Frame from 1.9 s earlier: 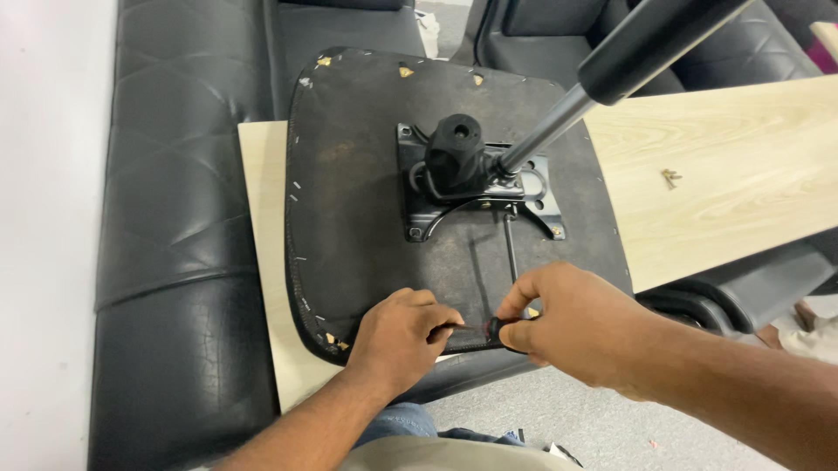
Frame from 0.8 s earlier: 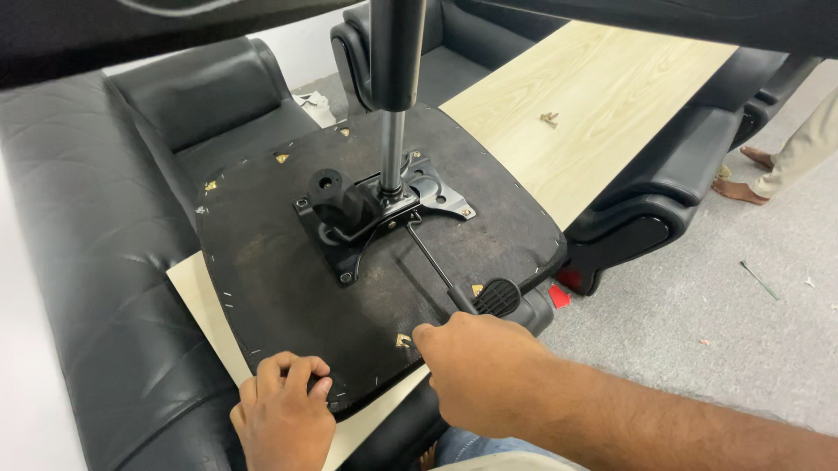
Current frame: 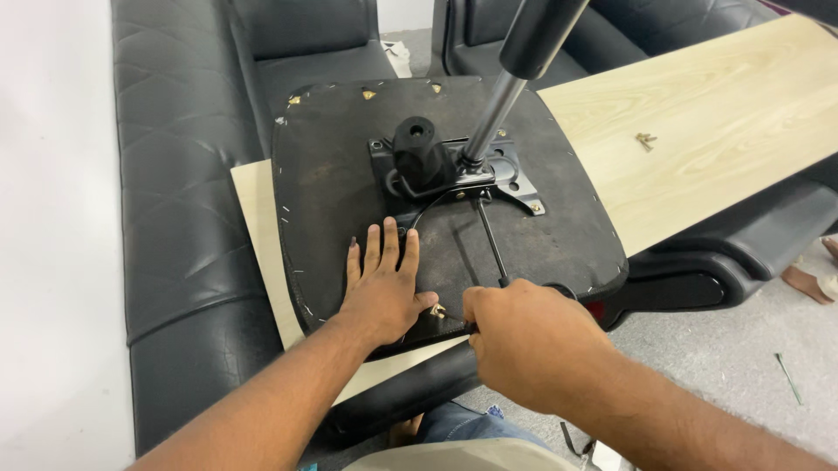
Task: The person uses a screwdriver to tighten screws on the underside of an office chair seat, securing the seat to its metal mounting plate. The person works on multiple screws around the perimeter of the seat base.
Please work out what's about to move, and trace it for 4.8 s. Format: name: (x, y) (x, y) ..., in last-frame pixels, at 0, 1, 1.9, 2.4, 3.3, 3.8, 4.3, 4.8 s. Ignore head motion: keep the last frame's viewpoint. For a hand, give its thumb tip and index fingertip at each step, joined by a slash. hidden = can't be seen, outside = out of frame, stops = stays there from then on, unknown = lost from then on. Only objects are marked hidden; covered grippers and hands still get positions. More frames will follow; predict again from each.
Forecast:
red and black screwdriver: (467, 326) (468, 310) (521, 312) (515, 300) (401, 378) (416, 351) (448, 314) (429, 289)
brass screw: hidden hidden hidden (519, 337) (418, 346) (388, 335) (348, 313) (317, 313)
left hand: (433, 296)/(409, 231) (459, 327)/(453, 311) (491, 358)/(483, 324) (517, 352)/(491, 330) (387, 409)/(387, 375) (399, 347)/(398, 323) (350, 320)/(353, 303) (325, 319)/(324, 312)
right hand: (488, 342)/(491, 336) (488, 328)/(472, 297) (567, 261)/(565, 262) (559, 257)/(552, 255) (420, 349)/(418, 354) (386, 346)/(377, 338) (455, 299)/(438, 269) (441, 265)/(445, 252)

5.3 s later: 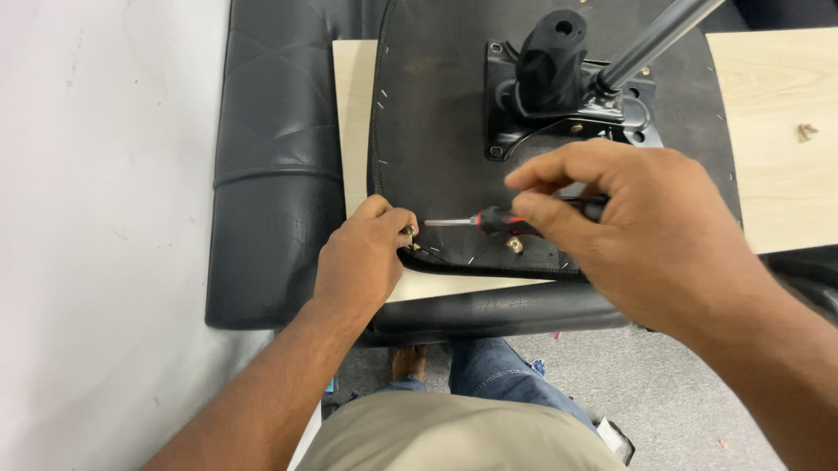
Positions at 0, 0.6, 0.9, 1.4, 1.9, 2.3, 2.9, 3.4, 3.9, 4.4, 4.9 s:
left hand: (405, 231)/(411, 225) (386, 251)/(394, 243) (389, 254)/(395, 239) (398, 262)/(395, 245) (388, 235)/(406, 258) (387, 248)/(399, 245) (402, 225)/(409, 235) (402, 223)/(412, 234) (399, 220)/(413, 232) (394, 218)/(410, 229) (400, 218)/(415, 225)
right hand: (527, 207)/(529, 193) (425, 238)/(442, 220) (453, 224)/(418, 177) (455, 240)/(437, 208) (453, 243)/(437, 207) (394, 218)/(426, 188) (420, 268)/(416, 202) (376, 264)/(406, 237) (414, 260)/(404, 210) (406, 232)/(417, 202) (431, 243)/(406, 189)

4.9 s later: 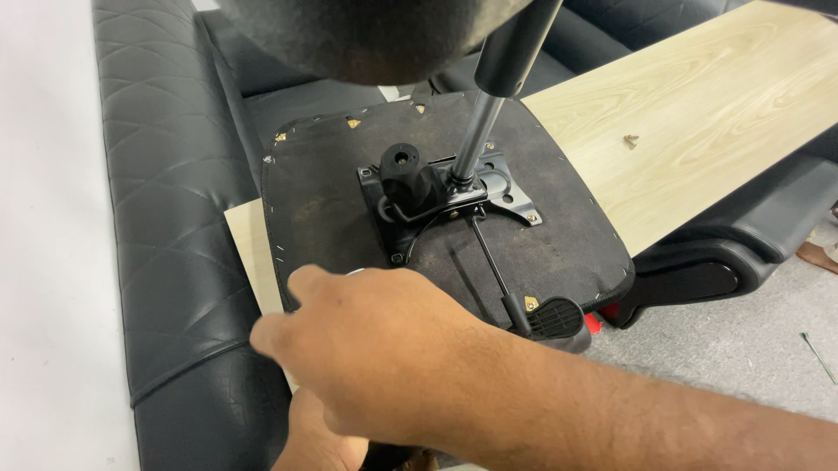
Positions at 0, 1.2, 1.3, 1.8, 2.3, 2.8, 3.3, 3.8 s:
left hand: (337, 344)/(356, 340) (360, 339)/(380, 330) (360, 341)/(388, 334) (337, 353)/(356, 359) (344, 357)/(351, 361) (350, 356)/(363, 380) (340, 368)/(361, 372) (344, 351)/(366, 372)
right hand: (344, 391)/(307, 351) (286, 423)/(321, 359) (322, 420)/(303, 384) (348, 415)/(288, 373) (353, 400)/(305, 354) (368, 398)/(321, 358) (361, 387)/(335, 338) (280, 393)/(329, 323)

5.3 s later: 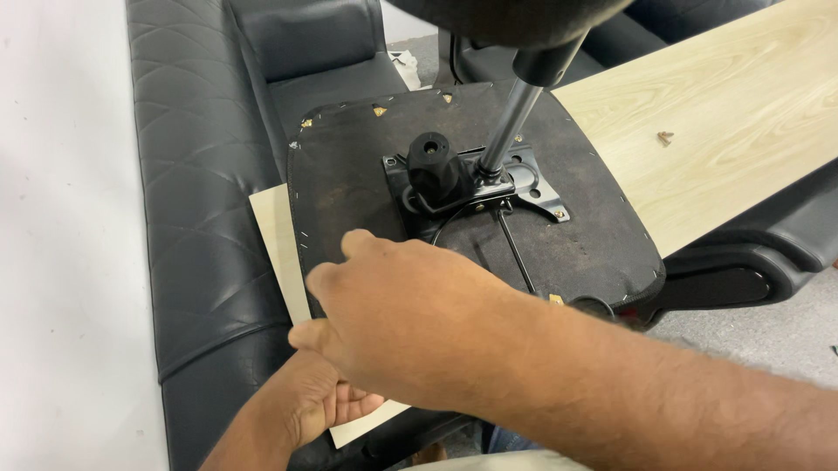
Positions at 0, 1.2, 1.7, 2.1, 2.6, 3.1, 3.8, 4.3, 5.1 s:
left hand: (373, 338)/(384, 350) (375, 338)/(380, 355) (359, 361)/(369, 364) (357, 355)/(376, 368) (360, 353)/(374, 350) (357, 346)/(363, 349) (350, 366)/(361, 362) (360, 353)/(358, 362) (365, 365)/(358, 343)
right hand: (298, 356)/(314, 330) (363, 365)/(306, 310) (332, 345)/(390, 307) (321, 336)/(401, 331) (374, 370)/(345, 322) (371, 355)/(363, 317) (321, 373)/(387, 344) (318, 360)/(398, 356) (305, 382)/(343, 349)

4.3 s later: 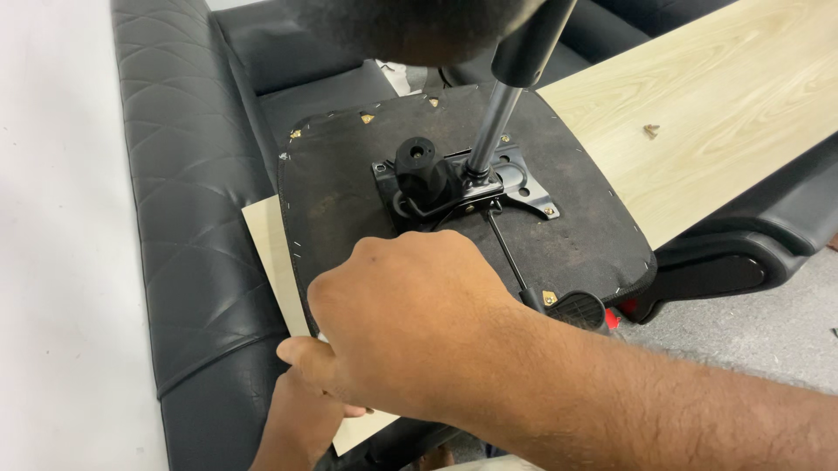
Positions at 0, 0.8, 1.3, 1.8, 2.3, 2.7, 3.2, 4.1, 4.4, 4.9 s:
brass screw: hidden hidden hidden (346, 396) (350, 376) hidden hidden hidden hidden hidden
left hand: (359, 358)/(357, 368) (363, 370)/(356, 348) (349, 377)/(360, 366) (367, 373)/(363, 373) (379, 334)/(362, 332) (382, 339)/(371, 330) (384, 331)/(365, 316) (379, 326)/(368, 319) (385, 340)/(376, 324) (387, 367)/(380, 347)
right hand: (312, 364)/(391, 358) (300, 386)/(336, 352) (357, 379)/(345, 366) (325, 378)/(339, 358) (355, 344)/(376, 327) (354, 398)/(333, 379) (347, 378)/(346, 339) (357, 337)/(352, 315) (362, 394)/(335, 378) (342, 394)/(278, 346)

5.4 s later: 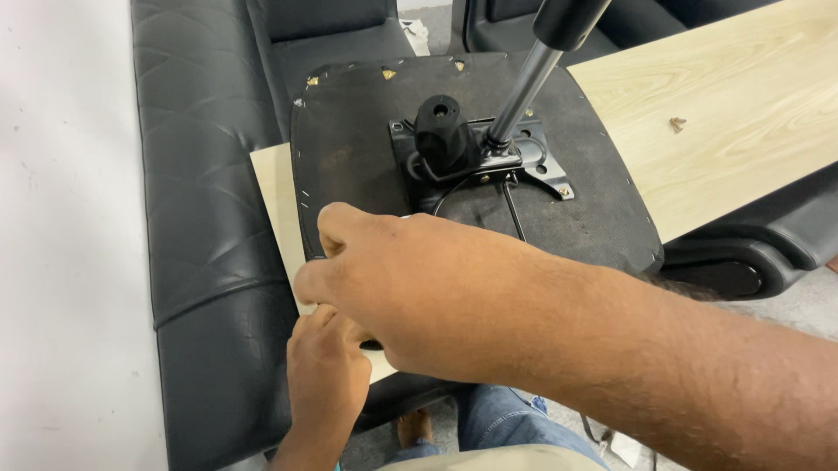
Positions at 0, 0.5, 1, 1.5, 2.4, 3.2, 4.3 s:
red and black screwdriver: hidden hidden (357, 296) (352, 282) (351, 272) (338, 276) (346, 270)
left hand: (358, 331)/(363, 325) (374, 297)/(381, 295) (387, 320)/(379, 321) (383, 308)/(374, 300) (388, 302)/(387, 304) (373, 297)/(380, 280) (380, 305)/(388, 298)
right hand: (396, 328)/(342, 312) (306, 316)/(375, 285) (366, 317)/(359, 263) (348, 302)/(368, 259) (347, 305)/(371, 272) (289, 314)/(275, 240) (321, 296)/(329, 235)

